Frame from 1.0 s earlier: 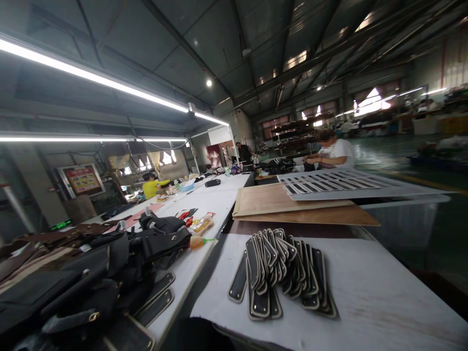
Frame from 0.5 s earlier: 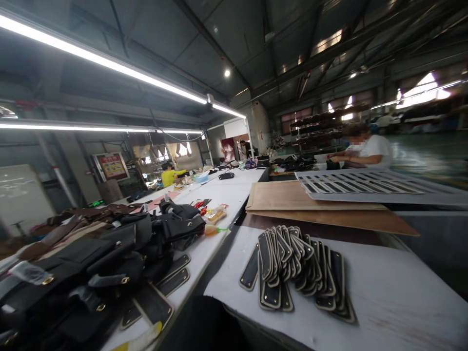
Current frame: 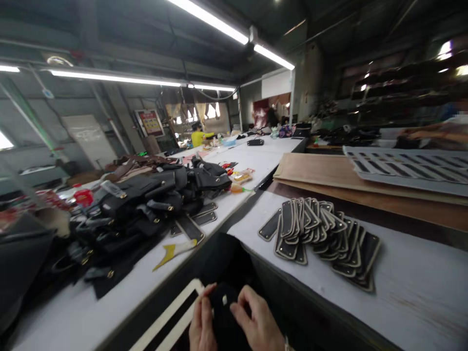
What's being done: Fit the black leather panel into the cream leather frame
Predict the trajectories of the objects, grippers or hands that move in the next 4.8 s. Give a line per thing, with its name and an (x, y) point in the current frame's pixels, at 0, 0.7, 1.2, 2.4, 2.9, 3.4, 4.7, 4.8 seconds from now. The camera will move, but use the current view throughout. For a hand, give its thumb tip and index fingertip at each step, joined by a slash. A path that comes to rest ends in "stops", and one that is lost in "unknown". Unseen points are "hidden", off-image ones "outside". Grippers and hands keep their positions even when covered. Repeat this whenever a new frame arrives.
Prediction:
black leather panel: (225, 317) (224, 334) (224, 330) (236, 303) (265, 301) (257, 336) (249, 328) (248, 326)
right hand: (232, 304)/(239, 315) (227, 315)/(235, 319) (225, 292)/(234, 302) unknown

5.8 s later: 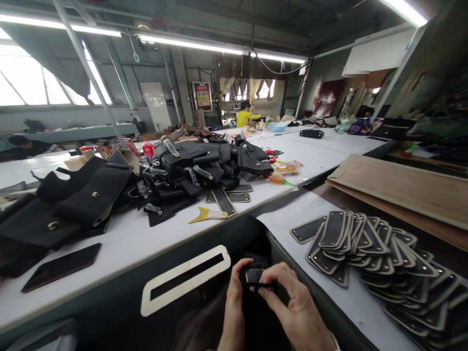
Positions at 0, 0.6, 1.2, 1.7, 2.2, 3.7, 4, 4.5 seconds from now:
black leather panel: (255, 297) (260, 302) (262, 305) (264, 304) (259, 305) (260, 300) (262, 303) (263, 305)
left hand: (233, 272)/(249, 264) (239, 274)/(253, 265) (239, 271)/(255, 263) (269, 297)/(257, 264) (254, 285)/(246, 264) (239, 274)/(247, 267) (245, 274)/(250, 267) (248, 275)/(252, 268)
right hand: (264, 288)/(264, 292) (263, 276)/(265, 279) (265, 272)/(267, 276) (265, 269)/(269, 267) (266, 299)/(271, 294) (273, 277)/(271, 282) (268, 268)/(274, 282) (271, 270)/(276, 278)

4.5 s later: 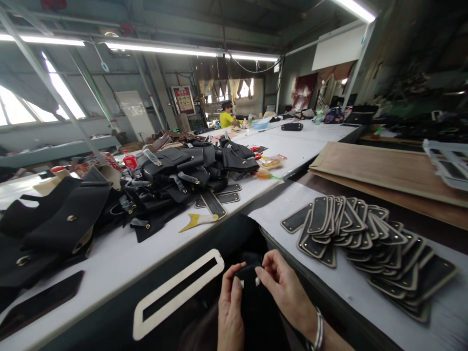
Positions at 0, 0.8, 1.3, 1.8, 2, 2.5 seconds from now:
black leather panel: (253, 302) (263, 307) (264, 306) (269, 304) (272, 308) (265, 321)
left hand: (237, 276)/(241, 268) (254, 301)/(244, 315) (257, 297)/(257, 303) (270, 313)/(265, 302) (267, 315)/(263, 305) (262, 328)/(255, 297)
right hand: (258, 266)/(264, 273) (269, 268)/(270, 280) (272, 304)/(272, 307) (275, 283)/(282, 297) (273, 300)/(278, 305) (273, 324)/(255, 294)

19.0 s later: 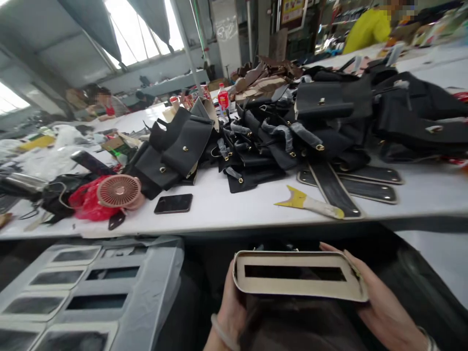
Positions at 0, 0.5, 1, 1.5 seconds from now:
black leather panel: (296, 272) (285, 272) stops
cream leather frame: (296, 275) (285, 275) stops
left hand: (246, 259)/(261, 265) (233, 262)/(245, 268) unknown
right hand: (340, 253)/(323, 245) (350, 278)/(343, 278) (351, 267)/(363, 298) (350, 273)/(345, 283)

